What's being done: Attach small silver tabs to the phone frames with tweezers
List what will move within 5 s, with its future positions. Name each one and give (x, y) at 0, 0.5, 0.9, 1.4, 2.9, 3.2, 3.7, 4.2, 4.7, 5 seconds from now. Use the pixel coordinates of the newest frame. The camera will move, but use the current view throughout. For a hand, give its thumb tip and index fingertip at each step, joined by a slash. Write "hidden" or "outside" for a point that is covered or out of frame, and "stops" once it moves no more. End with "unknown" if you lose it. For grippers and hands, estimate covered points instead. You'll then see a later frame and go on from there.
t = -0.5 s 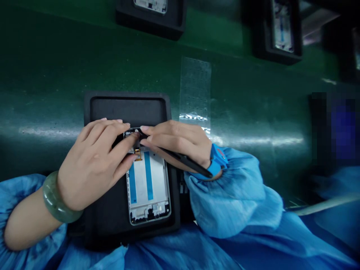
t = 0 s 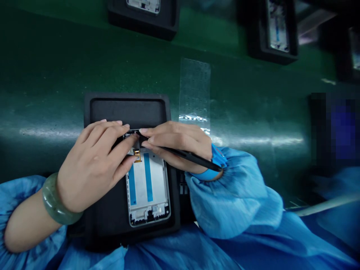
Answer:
black tweezers: (181, 154) (183, 138) (180, 136) (179, 142) (184, 134) (180, 138) (178, 141) (179, 132) (181, 122) (180, 119)
left hand: (132, 156)/(135, 135) (131, 156)/(135, 137) (132, 156)/(135, 137) (132, 156)/(135, 137) (132, 155)/(133, 133) (127, 138)/(129, 128) (130, 132)/(128, 128) (130, 131)/(127, 129) stops
right hand: (149, 149)/(148, 148) (147, 141)/(151, 136) (146, 139)/(149, 135) (146, 142)/(146, 138) (148, 137)/(153, 132) (145, 138)/(149, 134) (146, 141)/(147, 138) (146, 135)/(148, 129) (148, 125)/(152, 123) (147, 123)/(150, 122)

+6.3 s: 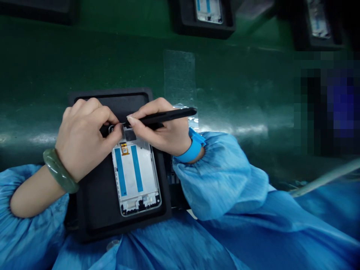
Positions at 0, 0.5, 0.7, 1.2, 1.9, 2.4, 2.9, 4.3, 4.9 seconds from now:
black tweezers: (161, 117) (156, 114) (155, 115) (151, 115) (164, 114) (159, 116) (161, 115) (165, 108) (177, 97)
left hand: (118, 123)/(113, 129) (117, 131)/(116, 125) (117, 132)/(116, 125) (121, 134)/(116, 126) stops
right hand: (131, 118)/(136, 117) (129, 121)/(133, 114) (129, 121)/(132, 116) (130, 121)/(129, 120) (132, 122)/(137, 117) (131, 122)/(135, 117) (131, 120)/(136, 116) (132, 115)/(138, 113) (156, 94)/(155, 99)

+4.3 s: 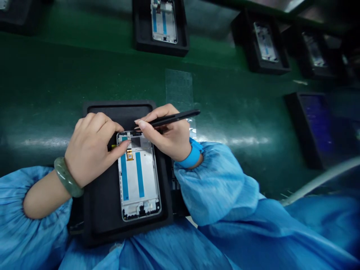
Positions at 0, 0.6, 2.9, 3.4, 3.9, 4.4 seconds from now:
black tweezers: (168, 119) (178, 111) hidden hidden hidden (133, 188)
black tray with phone frame: (127, 172) (127, 172) outside outside hidden hidden
black tray with phone frame: (263, 43) (263, 43) (165, 13) (187, 12) (179, 22) (122, 146)
left hand: (126, 140)/(120, 133) (127, 140)/(121, 133) outside unknown
right hand: (138, 124)/(144, 123) (161, 108)/(160, 111) (181, 48)/(180, 42) (181, 50)/(184, 40) (174, 58)/(175, 49) (136, 172)/(136, 165)

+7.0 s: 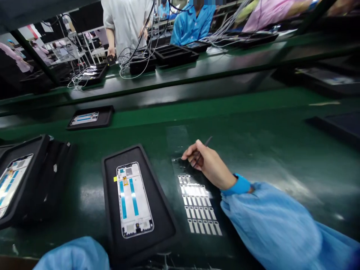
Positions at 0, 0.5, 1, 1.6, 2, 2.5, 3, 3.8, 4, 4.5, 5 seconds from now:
black tweezers: (200, 150) (186, 140) (186, 140) (198, 157) (194, 159) (194, 158) (197, 157) (154, 145) (139, 152) (139, 163) (139, 164)
small silver tab: hidden hidden hidden hidden hidden (177, 173) (180, 170) (133, 161) (122, 166) (122, 177) (123, 179)
right hand: (195, 139)/(187, 154) (178, 136)/(175, 142) (173, 141)/(174, 141) (183, 161)/(190, 162) (181, 163)/(187, 164) (180, 162)/(186, 162) (183, 157)/(190, 160) (138, 152)/(144, 152) (126, 155)/(134, 154) (125, 170)/(133, 166) (125, 170)/(133, 168)

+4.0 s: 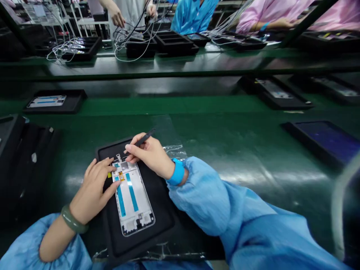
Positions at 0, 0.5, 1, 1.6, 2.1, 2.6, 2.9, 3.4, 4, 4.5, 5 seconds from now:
black tweezers: (138, 143) (136, 155) (136, 155) (136, 156) (135, 156) (139, 143) (135, 148) (132, 156) (134, 162) (134, 161) (127, 159)
small silver tab: (119, 157) (118, 169) (118, 171) (119, 171) (119, 170) hidden hidden hidden hidden hidden hidden
left hand: (118, 181)/(117, 170) (118, 188)/(118, 177) unknown
right hand: (124, 146)/(132, 145) (121, 162)/(130, 157) (121, 161)/(130, 159) (122, 160)/(130, 159) (121, 159)/(128, 160) (122, 149)/(127, 147) (122, 154)/(125, 152) (122, 161)/(121, 160) (122, 166)/(121, 164) (121, 166)/(121, 164) (117, 163)/(117, 162)

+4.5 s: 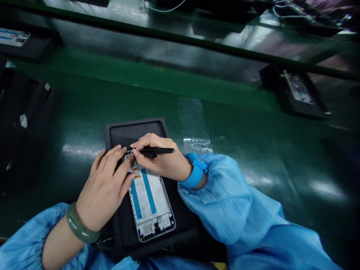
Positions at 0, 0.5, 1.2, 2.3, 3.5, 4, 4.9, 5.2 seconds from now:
black tweezers: (153, 151) (144, 146) (140, 139) (147, 137) hidden hidden hidden (263, 162)
black tray with phone frame: (148, 189) (148, 189) (148, 189) (148, 189) (131, 143) (120, 59) (118, 50) (118, 50)
black tray with phone frame: (296, 91) (296, 91) (296, 91) (296, 91) (296, 91) (291, 78) (154, 160) (143, 178)
left hand: (130, 173)/(134, 156) (132, 173)/(133, 157) (132, 172)/(131, 154) (130, 172)/(132, 156) (158, 143)/(152, 138) (118, 75)/(114, 71) (126, 110)/(126, 97) (115, 136)/(119, 119)
right hand: (135, 153)/(136, 151) (131, 149)/(130, 148) (129, 144)/(129, 142) (133, 144)/(133, 143) unknown

